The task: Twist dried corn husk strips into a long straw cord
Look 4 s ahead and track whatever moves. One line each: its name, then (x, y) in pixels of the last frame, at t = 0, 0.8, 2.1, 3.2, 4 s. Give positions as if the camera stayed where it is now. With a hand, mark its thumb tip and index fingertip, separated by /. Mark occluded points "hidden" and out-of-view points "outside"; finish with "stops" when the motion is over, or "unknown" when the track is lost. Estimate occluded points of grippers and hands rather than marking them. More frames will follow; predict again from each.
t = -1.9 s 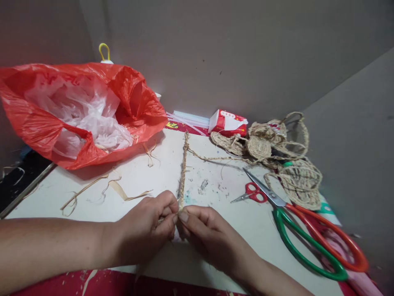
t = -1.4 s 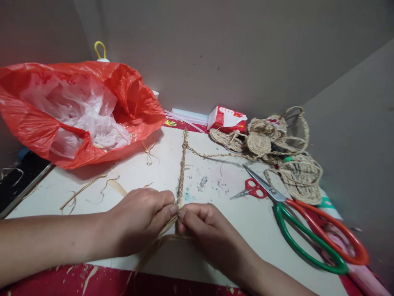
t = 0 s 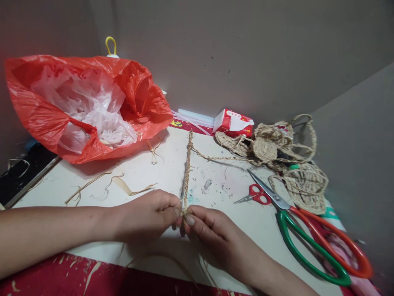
left hand: (185, 214)/(188, 234) (186, 216)/(177, 230) (195, 217)/(181, 226) (173, 234)/(173, 240) (183, 218)/(186, 212)
right hand: (185, 214)/(190, 236) (186, 221)/(198, 245) (182, 211)/(184, 235) (178, 212)/(184, 238) (183, 213)/(186, 233)

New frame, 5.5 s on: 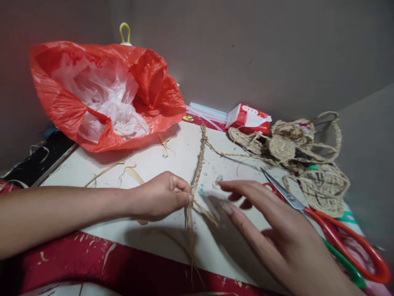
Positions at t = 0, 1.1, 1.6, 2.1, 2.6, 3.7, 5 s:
braided corn husk cord: (199, 166) (195, 166) (199, 160) (201, 160) (203, 163) (201, 164) (190, 168)
left hand: (196, 198)/(188, 206) (193, 199)/(184, 208) (193, 194)/(186, 203) (196, 194)/(189, 203) (201, 197)/(191, 208) (192, 204)/(181, 212) (186, 210)/(181, 222)
right hand: (221, 212)/(211, 200) (226, 239)/(222, 235) (214, 205)/(208, 206) (201, 205)/(203, 216) (196, 203)/(200, 213) (195, 206)/(204, 223) (202, 230)/(191, 224)

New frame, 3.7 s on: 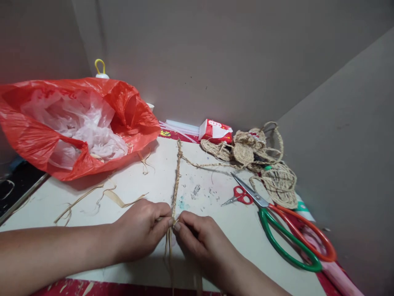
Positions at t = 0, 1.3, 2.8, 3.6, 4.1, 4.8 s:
braided corn husk cord: (177, 180) (167, 186) (171, 185) stops
left hand: (171, 221)/(162, 232) (165, 229)/(160, 243) (174, 228)/(161, 235) (165, 240)/(168, 251) unknown
right hand: (175, 223)/(185, 239) (182, 247)/(174, 243) (166, 231)/(170, 255) (165, 225)/(173, 255) (161, 228)/(174, 254) (167, 226)/(171, 249)

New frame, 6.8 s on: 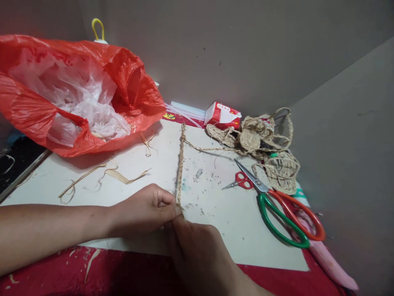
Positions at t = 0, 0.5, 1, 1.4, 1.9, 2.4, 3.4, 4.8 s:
braided corn husk cord: (180, 169) (180, 165) (180, 165) (179, 165) (178, 165) (188, 159) (188, 183) (200, 176)
wide dried corn husk strip: (122, 178) (122, 178) (122, 178) (122, 178) (122, 178) (122, 178) (114, 190) (163, 221)
left hand: (182, 212)/(175, 229) (185, 209)/(181, 226) (181, 213)/(177, 229) (172, 209)/(162, 222) (163, 234)/(165, 235) (155, 289)/(149, 288) (117, 209)/(113, 195) (168, 250)/(175, 250)
right hand: (171, 233)/(169, 243) (191, 195)/(188, 206) (177, 205)/(184, 227) (173, 202)/(188, 226) (171, 203)/(177, 228) (200, 187)/(201, 201) (181, 218)/(187, 224) (187, 205)/(185, 212)

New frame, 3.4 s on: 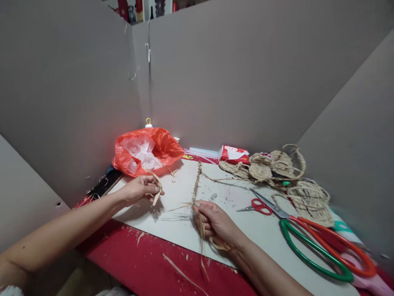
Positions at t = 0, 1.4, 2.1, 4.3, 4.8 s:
braided corn husk cord: (196, 186) (204, 183) (203, 184) (197, 182) (197, 182)
wide dried corn husk strip: (158, 192) (186, 221) (187, 236) (200, 231) (202, 229)
left hand: (162, 190)/(159, 189) (187, 225)/(193, 229) (194, 217)/(192, 217) (157, 175)/(159, 167) unknown

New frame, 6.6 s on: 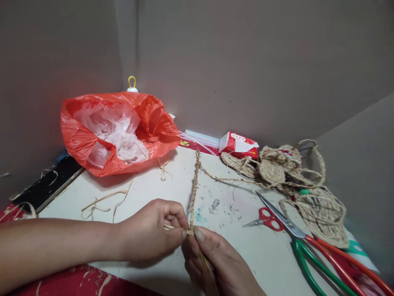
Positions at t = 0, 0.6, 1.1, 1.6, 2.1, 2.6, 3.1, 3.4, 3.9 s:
wide dried corn husk strip: (207, 271) (209, 284) (209, 285) (200, 284) hidden hidden hidden hidden hidden
left hand: (189, 235)/(186, 235) (188, 235)/(186, 246) (176, 235)/(179, 242) (195, 229)/(189, 237) (187, 238)/(180, 237) (184, 242)/(182, 246) (190, 244)/(188, 246) (198, 241)/(189, 243) (195, 238)/(189, 242)
right hand: (193, 227)/(195, 253) (188, 234)/(192, 260) (189, 234)/(188, 256) (190, 233)/(186, 253) (186, 247)/(188, 263) (185, 248)/(193, 277) (176, 259)/(181, 287) (182, 270)/(178, 274) (231, 241)/(219, 236)

